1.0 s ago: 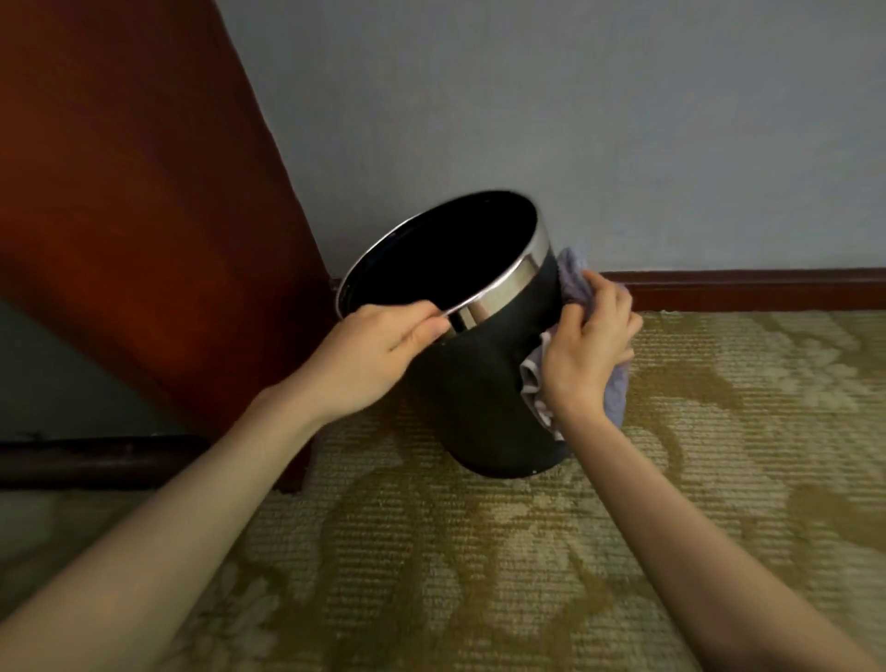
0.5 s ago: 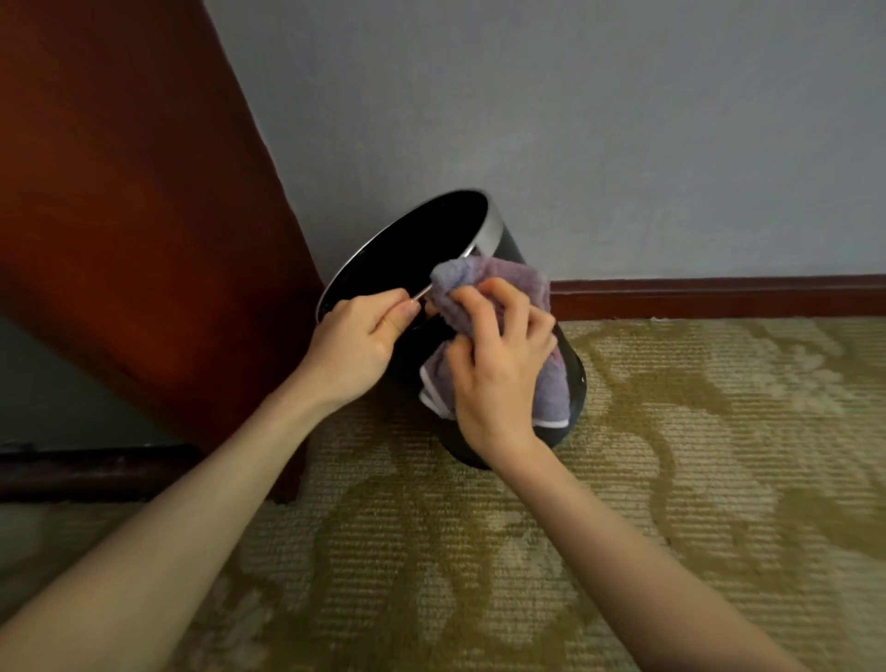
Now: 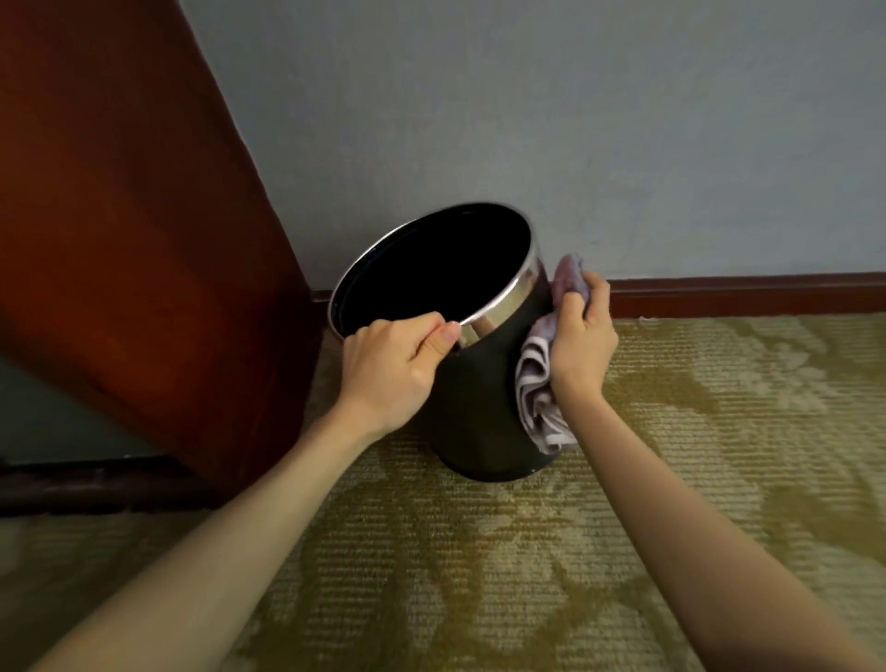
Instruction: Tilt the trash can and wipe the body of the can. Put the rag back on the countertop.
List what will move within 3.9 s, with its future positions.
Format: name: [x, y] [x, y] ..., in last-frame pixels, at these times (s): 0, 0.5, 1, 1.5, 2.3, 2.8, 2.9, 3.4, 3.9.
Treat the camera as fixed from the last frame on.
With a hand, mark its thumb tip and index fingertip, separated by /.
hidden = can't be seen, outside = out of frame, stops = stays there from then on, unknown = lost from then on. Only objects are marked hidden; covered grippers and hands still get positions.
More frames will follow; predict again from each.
black trash can with silver rim: [460, 344] [491, 366] [496, 374] [496, 374] [496, 374] [496, 374] [496, 374] hidden hidden
purple rag: [550, 358] [573, 446] [665, 371] [521, 381] outside hidden hidden hidden hidden
left hand: [450, 317]/[438, 367] [519, 391]/[486, 415] [540, 347]/[560, 346] [396, 270]/[526, 285] unknown
right hand: [575, 293]/[572, 274] [628, 388]/[617, 384] [696, 318]/[686, 282] [517, 356]/[492, 327] outside unknown

